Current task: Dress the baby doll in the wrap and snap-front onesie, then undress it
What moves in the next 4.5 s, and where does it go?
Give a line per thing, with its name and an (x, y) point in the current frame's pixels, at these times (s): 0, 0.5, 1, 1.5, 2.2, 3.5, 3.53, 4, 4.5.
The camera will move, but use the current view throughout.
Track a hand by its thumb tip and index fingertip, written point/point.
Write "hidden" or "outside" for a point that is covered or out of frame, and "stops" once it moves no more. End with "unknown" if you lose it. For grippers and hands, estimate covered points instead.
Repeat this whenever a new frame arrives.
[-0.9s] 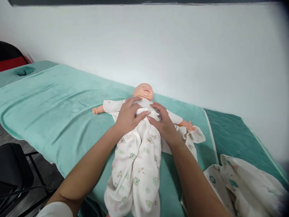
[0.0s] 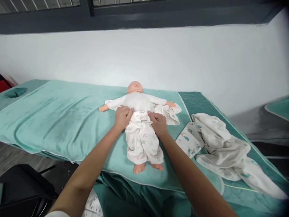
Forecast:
white baby pants with green animal print: (142, 139) (140, 142) (136, 137) (140, 138) (142, 136) (151, 195) (148, 194) (146, 160) (110, 142)
left hand: (132, 110)/(129, 119) (136, 124)/(132, 124) (135, 126)/(131, 126) (143, 165)/(138, 136) (134, 139)/(134, 124) unknown
right hand: (149, 113)/(157, 122) (152, 124)/(158, 135) (141, 141)/(146, 134) (148, 133)/(149, 132) (147, 155)/(149, 145) unknown

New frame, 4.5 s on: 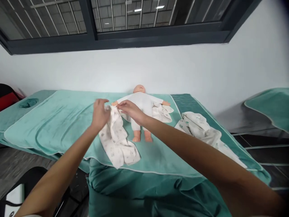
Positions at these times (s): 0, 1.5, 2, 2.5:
baby doll: (141, 104) hidden (96, 105) (96, 105)
white baby pants with green animal print: (117, 140) (127, 147) (120, 146) (136, 132)
white wrap top with green animal print: (160, 113) (160, 113) (141, 111) (186, 117)

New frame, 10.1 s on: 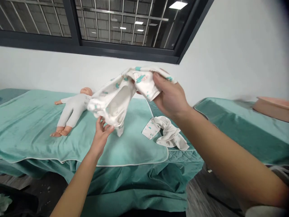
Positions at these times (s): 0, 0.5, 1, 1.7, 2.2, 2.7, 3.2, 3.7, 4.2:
white baby pants with teal print: (124, 93) (104, 132) (144, 108) (153, 128) (147, 134) (164, 130) (175, 141) stops
white baby top with teal print: (166, 133) (162, 132) (178, 94) (124, 137) (124, 136) (128, 126) (144, 129) (135, 129) (134, 125)
left hand: (113, 126)/(103, 115) (98, 124)/(99, 121) (149, 106)/(146, 106) (114, 126)/(111, 121) (119, 134)/(120, 131) (116, 117)/(123, 116) (119, 101)/(130, 95) (124, 106)/(129, 104) (106, 112)/(111, 107)
right hand: (154, 73)/(142, 75) (160, 128)/(166, 122) (183, 84)/(187, 81) (145, 128)/(150, 120) (144, 140)/(142, 131) (159, 134)/(162, 126) (137, 107)/(142, 107) (143, 103)/(145, 106) (160, 115)/(155, 116)

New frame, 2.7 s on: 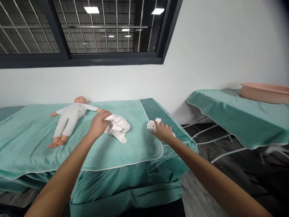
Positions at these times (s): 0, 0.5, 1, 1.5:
white baby pants with teal print: (156, 127) (162, 135) stops
white baby top with teal print: (116, 127) (124, 127) (120, 129) (123, 125)
left hand: (106, 120)/(113, 119) (103, 106)/(113, 99) (110, 109)/(115, 107) (97, 117)/(102, 112)
right hand: (152, 131)/(154, 123) (120, 109)/(126, 108) (125, 104)/(129, 107) (148, 113)/(144, 115)

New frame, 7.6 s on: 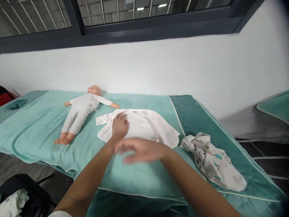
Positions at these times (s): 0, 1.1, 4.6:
baby doll: (84, 107) (84, 107) (132, 123)
white baby top with teal print: (140, 127) (134, 129) (154, 135)
left hand: (126, 121)/(126, 115) (95, 120)/(93, 119) (124, 122)/(125, 124)
right hand: (120, 143)/(115, 138) (131, 127)/(135, 119) (138, 102)/(142, 96)

